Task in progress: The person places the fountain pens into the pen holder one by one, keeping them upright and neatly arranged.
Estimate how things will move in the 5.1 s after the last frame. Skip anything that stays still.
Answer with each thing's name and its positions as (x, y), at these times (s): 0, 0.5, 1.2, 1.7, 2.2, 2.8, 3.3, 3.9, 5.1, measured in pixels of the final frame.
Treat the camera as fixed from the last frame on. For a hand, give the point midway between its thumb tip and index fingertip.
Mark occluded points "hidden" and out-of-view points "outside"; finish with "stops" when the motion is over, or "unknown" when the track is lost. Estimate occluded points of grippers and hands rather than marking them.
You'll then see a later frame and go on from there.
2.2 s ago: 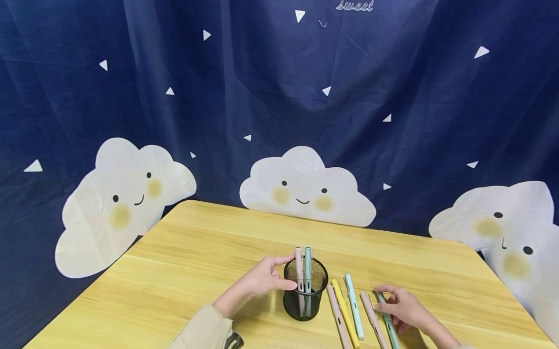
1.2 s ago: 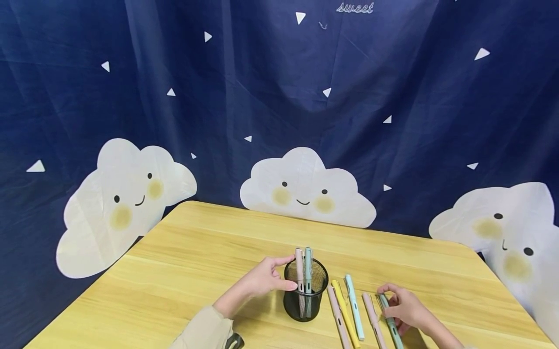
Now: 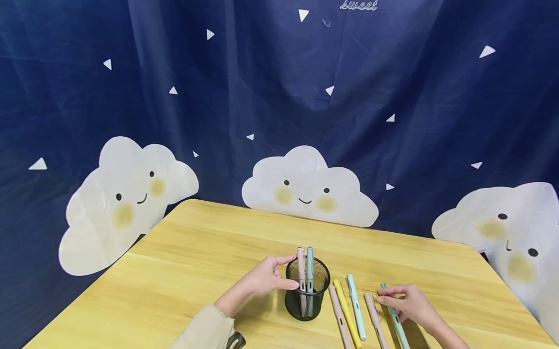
mint green fountain pen: (395, 317) (396, 314) (389, 302) (379, 295) (368, 273) (356, 257) (341, 256) (326, 262) (318, 280)
right hand: (377, 299) (383, 295) (387, 279) (383, 272) (381, 254) (372, 244) (358, 241) (335, 243) (321, 256)

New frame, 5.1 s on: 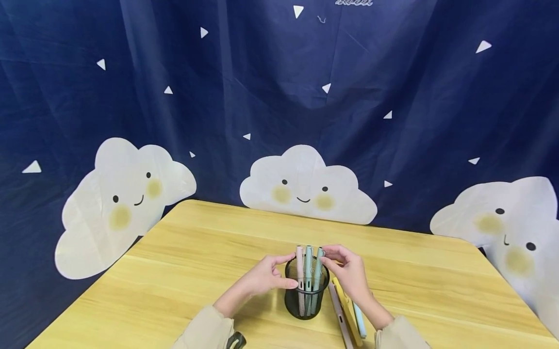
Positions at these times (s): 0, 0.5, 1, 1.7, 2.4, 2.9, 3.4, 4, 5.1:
right hand: (320, 255) (337, 257) (352, 265) (363, 277) (370, 287) (369, 295) (367, 301) (366, 303) (368, 310)

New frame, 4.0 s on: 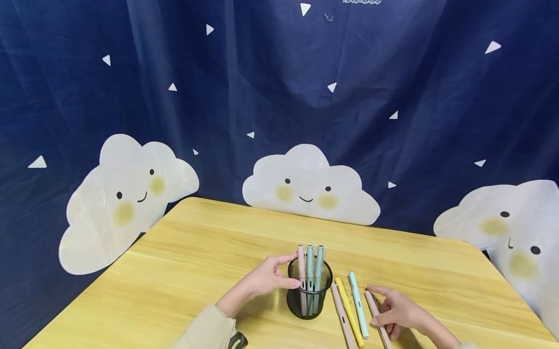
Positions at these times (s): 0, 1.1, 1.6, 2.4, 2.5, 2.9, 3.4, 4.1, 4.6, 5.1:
pale pink fountain pen: (379, 321) (381, 323) (385, 321) (379, 310) (377, 310) (371, 297) (365, 290) (359, 275) (350, 272) (346, 262)
right hand: (369, 304) (371, 311) (373, 304) (373, 288) (372, 287) (370, 277) (366, 268) (360, 256) (353, 250) (352, 241)

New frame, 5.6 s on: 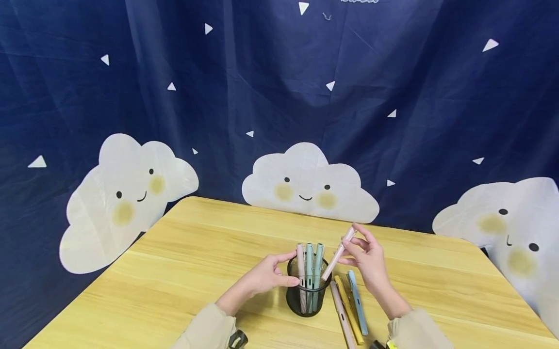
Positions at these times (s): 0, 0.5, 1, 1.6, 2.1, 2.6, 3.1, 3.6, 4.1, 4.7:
pale pink fountain pen: (339, 252) (336, 252) (326, 265) (319, 279) stops
right hand: (347, 232) (345, 233) (329, 243) (324, 253) (328, 251) (338, 254) (345, 261) (349, 266) (350, 269) (350, 275)

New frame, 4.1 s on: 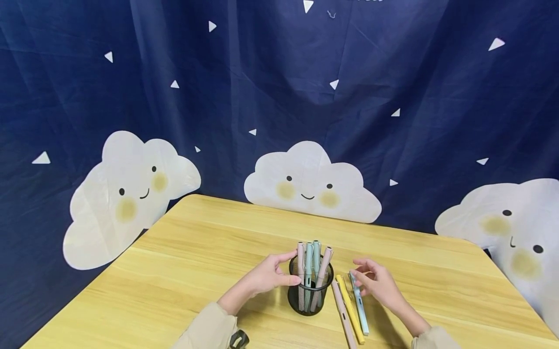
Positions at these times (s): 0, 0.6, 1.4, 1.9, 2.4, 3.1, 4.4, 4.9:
light blue fountain pen: (360, 302) (360, 302) (360, 302) (362, 303) (364, 301) (367, 298) (365, 281) (360, 272)
right hand: (352, 268) (352, 275) (351, 283) (355, 284) (357, 280) (359, 288) (359, 268) (354, 258)

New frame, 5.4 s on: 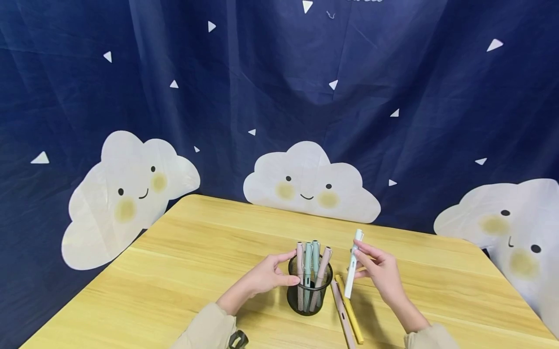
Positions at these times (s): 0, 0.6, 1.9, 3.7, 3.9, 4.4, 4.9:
light blue fountain pen: (354, 264) (346, 253) (327, 267) (316, 279) stops
right hand: (356, 249) (354, 242) (334, 247) (333, 256) (335, 258) (338, 267) (340, 275)

